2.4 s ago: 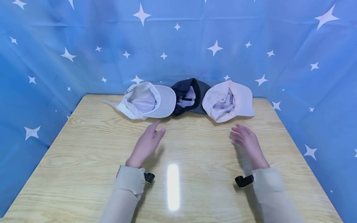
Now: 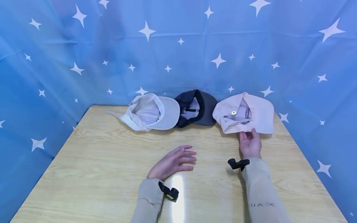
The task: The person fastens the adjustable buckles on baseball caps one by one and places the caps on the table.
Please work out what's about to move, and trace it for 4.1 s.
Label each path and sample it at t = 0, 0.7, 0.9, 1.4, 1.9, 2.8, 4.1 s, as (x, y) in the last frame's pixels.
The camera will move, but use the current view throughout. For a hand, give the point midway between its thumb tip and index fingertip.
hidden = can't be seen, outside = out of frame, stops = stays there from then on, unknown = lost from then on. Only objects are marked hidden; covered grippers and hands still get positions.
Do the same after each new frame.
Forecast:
pale pink baseball cap: (243, 113) (222, 118) (210, 120) (192, 127) (192, 128) (191, 128) (209, 144)
right hand: (259, 127) (237, 137) (225, 139) (201, 147) (204, 145) (220, 132) (233, 132)

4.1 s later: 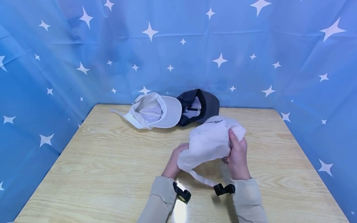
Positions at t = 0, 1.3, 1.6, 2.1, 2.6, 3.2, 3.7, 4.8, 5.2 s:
pale pink baseball cap: (210, 141) (197, 134) (197, 135) (195, 134) (193, 131) (195, 127) (194, 122) (192, 123) (195, 120)
left hand: (198, 148) (185, 129) (184, 129) (179, 129) (193, 156) (197, 163) (194, 142) (194, 136) (183, 141)
right hand: (233, 130) (221, 140) (217, 146) (210, 149) (209, 146) (216, 136) (213, 136) (208, 139) (216, 136)

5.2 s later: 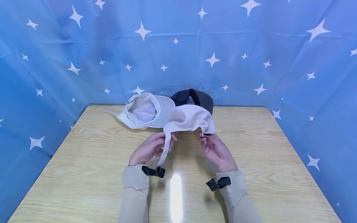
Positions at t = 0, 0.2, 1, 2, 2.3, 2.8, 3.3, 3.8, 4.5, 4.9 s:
left hand: (177, 140) (176, 139) (197, 160) (190, 133) (188, 129) (190, 127) (200, 131) (195, 128) stops
right hand: (210, 134) (212, 133) (213, 131) (212, 129) (209, 129) (206, 129) (203, 128) (208, 128) (206, 127) (205, 128)

